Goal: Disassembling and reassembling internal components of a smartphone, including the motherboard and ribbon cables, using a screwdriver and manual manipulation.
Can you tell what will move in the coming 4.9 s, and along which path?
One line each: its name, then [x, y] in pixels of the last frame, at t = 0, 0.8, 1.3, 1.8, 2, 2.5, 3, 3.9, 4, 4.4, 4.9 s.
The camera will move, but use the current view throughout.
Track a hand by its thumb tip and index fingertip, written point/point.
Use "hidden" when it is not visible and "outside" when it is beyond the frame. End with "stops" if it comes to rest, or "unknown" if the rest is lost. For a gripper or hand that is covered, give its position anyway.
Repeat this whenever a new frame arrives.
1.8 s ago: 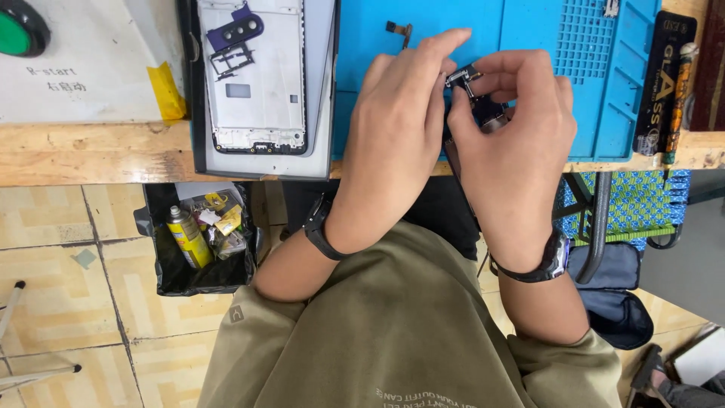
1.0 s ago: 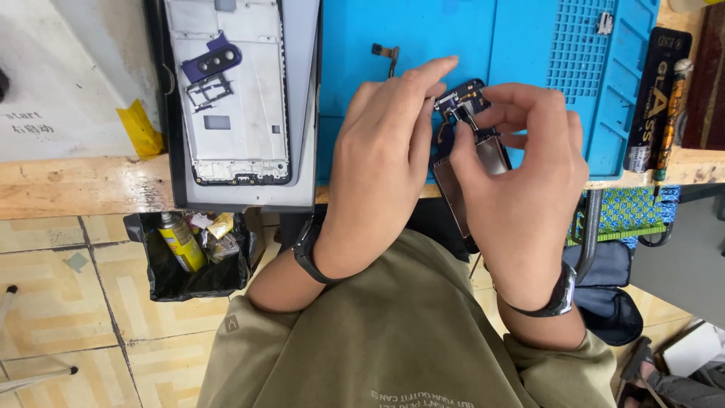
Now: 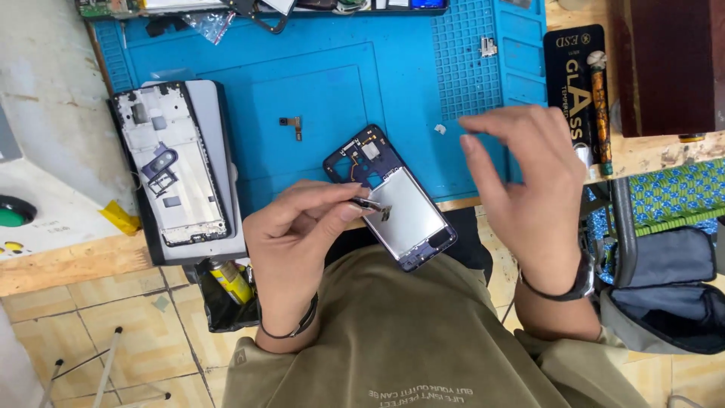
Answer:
small black module with flex cable: [372, 206] [373, 248] [377, 231] [380, 243] [384, 241] [389, 236] [388, 235] [378, 239] [378, 236] [380, 236] [384, 232]
tiny white rubber piece: [439, 129] [437, 130] [424, 171] [407, 222] [411, 233] [414, 230] [414, 230] [405, 230] [404, 230] [398, 228] [413, 219]
left hand: [357, 208]/[354, 189] [363, 255]/[352, 236] [362, 234]/[356, 221] [367, 251]/[356, 235] [368, 252]/[357, 240] [371, 248]/[359, 230] [370, 249]/[355, 229] [361, 249]/[349, 232] [363, 249]/[349, 230] [365, 246]/[353, 226] [369, 245]/[355, 224]
right hand: [458, 142]/[461, 128] [439, 132]/[443, 130] [439, 137]/[446, 132] [408, 237]/[410, 218] [404, 240]/[407, 220] [404, 236]/[411, 221] [403, 237]/[411, 218] [401, 238]/[393, 221] [402, 235]/[394, 214] [403, 236]/[399, 223] [407, 231]/[411, 205]

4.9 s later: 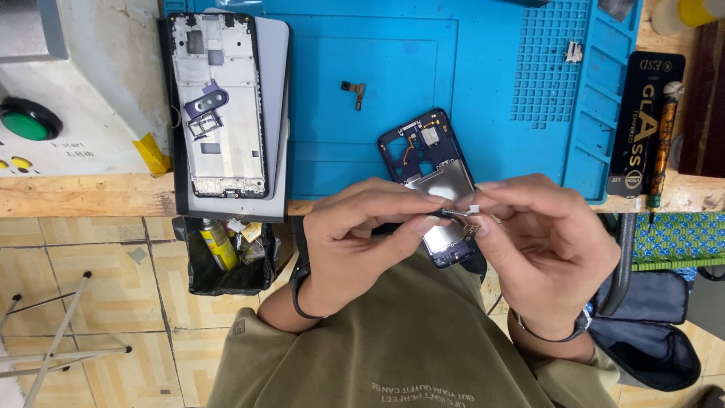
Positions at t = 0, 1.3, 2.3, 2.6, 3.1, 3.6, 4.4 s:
small black module with flex cable: [453, 215] [459, 215] [461, 217] [461, 222] [461, 221] [463, 224] [466, 231]
tiny white rubber piece: [473, 209] [471, 214] [475, 218] [476, 222] hidden hidden [493, 236]
left hand: [435, 226]/[429, 200] [438, 225]/[432, 203] [441, 226]/[438, 204] [441, 229]/[438, 212] [442, 228]/[440, 208] [444, 227]/[445, 211] [447, 234]/[446, 222]
right hand: [475, 218]/[486, 192] [468, 219]/[482, 202] [470, 227]/[484, 206] [473, 234]/[485, 211] [473, 234]/[484, 218] [477, 236]/[488, 221] [481, 236]/[497, 220]

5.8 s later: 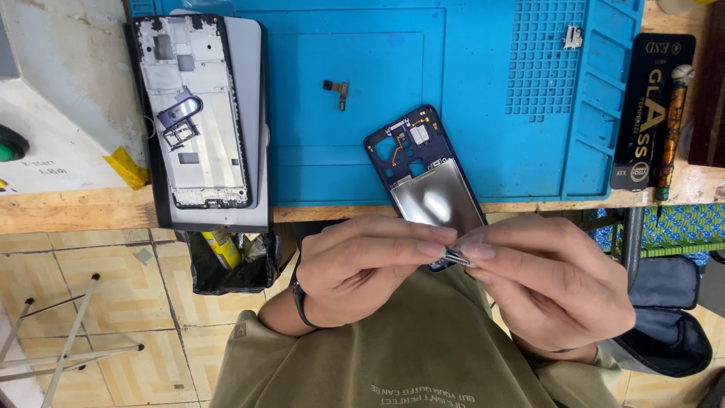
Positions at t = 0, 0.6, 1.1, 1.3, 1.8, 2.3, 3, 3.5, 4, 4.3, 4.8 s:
small black module with flex cable: [455, 257] [460, 261] [463, 263] [464, 262] [461, 261] [469, 255] [477, 286] [482, 297] [481, 299] [485, 301] [491, 282]
tiny white rubber piece: hidden hidden hidden [481, 272] hidden hidden hidden hidden [487, 293] [490, 295] [491, 279]
left hand: [427, 259]/[432, 250] [435, 260]/[441, 255] [445, 265]/[445, 255] [446, 267]/[445, 255] [442, 268]/[443, 253] [443, 254]/[450, 251] [453, 301]/[462, 291] [459, 306]/[466, 301] [458, 311]/[466, 307] [462, 311]/[469, 309] [464, 287]/[475, 271]
right hand: [468, 257]/[477, 247] [471, 267]/[483, 248] [476, 278]/[487, 253] [475, 276]/[490, 253] [468, 268]/[483, 252] [481, 262]/[491, 249] [500, 291]/[497, 276] [499, 298]/[502, 286] [491, 308]/[504, 277] [490, 306]/[506, 279] [494, 294]/[506, 268]

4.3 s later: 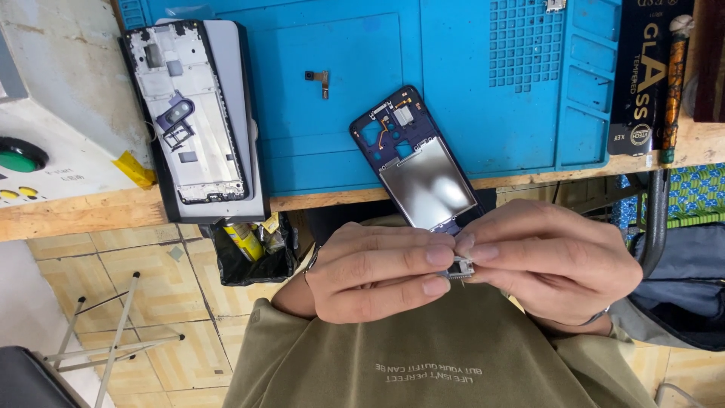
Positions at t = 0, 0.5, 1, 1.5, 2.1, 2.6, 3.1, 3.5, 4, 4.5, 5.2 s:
small black module with flex cable: [458, 271] [462, 252] [454, 236] [445, 212] [438, 194] [439, 194] [438, 201] [434, 204] [431, 202] [426, 199] [414, 197]
tiny white rubber piece: [464, 265] [464, 250] hidden hidden hidden hidden hidden hidden hidden hidden hidden
left hand: [438, 282]/[438, 278] [438, 259]/[442, 242] [432, 243]/[431, 223] [427, 232]/[423, 198] [430, 212]/[427, 171] [428, 207]/[430, 175] [427, 218]/[430, 182] [427, 219]/[424, 189] [421, 212]/[421, 187] [410, 207]/[418, 184] [403, 203]/[400, 185]
right hand: [466, 277]/[477, 250] [469, 265]/[476, 238] [464, 234]/[473, 220] [461, 215]/[468, 199] [456, 207]/[464, 193] [455, 209]/[459, 196] [455, 207]/[463, 198] [450, 211]/[460, 201] [445, 207]/[453, 198] [441, 196]/[452, 191] [437, 203]/[430, 192]

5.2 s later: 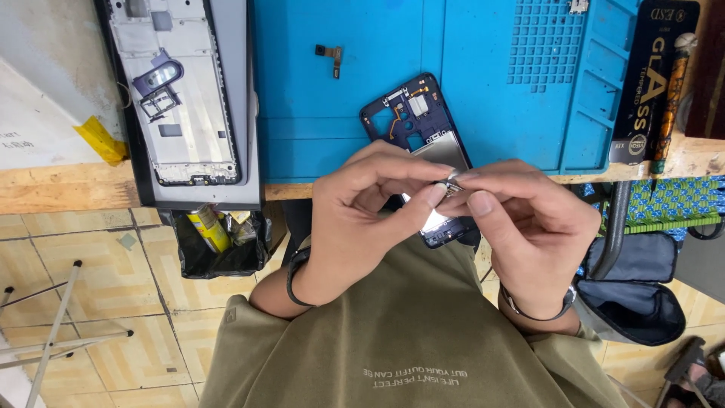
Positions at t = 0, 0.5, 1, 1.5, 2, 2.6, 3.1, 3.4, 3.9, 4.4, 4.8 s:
small black module with flex cable: [450, 185] [454, 186] [454, 178] [456, 178] [443, 183] [438, 147] [489, 129] [454, 123] [419, 116] [413, 109] [411, 111]
dark blue phone frame with metal plate: [423, 160] [423, 160] [423, 160] [423, 160] [423, 160] [423, 160] [439, 157] [450, 153] [440, 131] [431, 138] [423, 139]
left hand: [439, 191]/[441, 171] [441, 191]/[442, 170] [444, 187]/[444, 164] [453, 187]/[449, 167] [440, 190]/[440, 172] [412, 164]/[408, 127] [434, 210]/[438, 204] [455, 205]/[464, 201] [415, 142]/[389, 92] [427, 145]/[385, 82] [424, 140]/[382, 81]
right hand: [473, 194]/[465, 181] [468, 194]/[466, 179] [465, 192]/[469, 176] [468, 182]/[476, 177] [457, 186]/[463, 184] [456, 146]/[463, 138] [504, 123]/[514, 114] [474, 121]/[479, 102] [437, 120]/[443, 110] [422, 110]/[429, 107] [417, 111]/[422, 110]

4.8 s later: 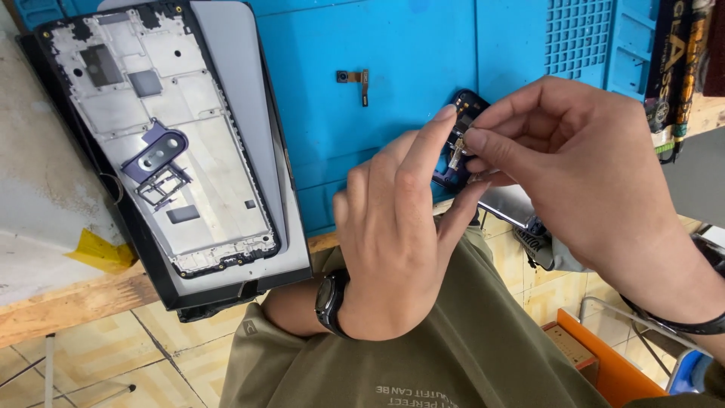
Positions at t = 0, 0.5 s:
right hand: [469, 138]/[473, 135] [466, 142]/[463, 147]

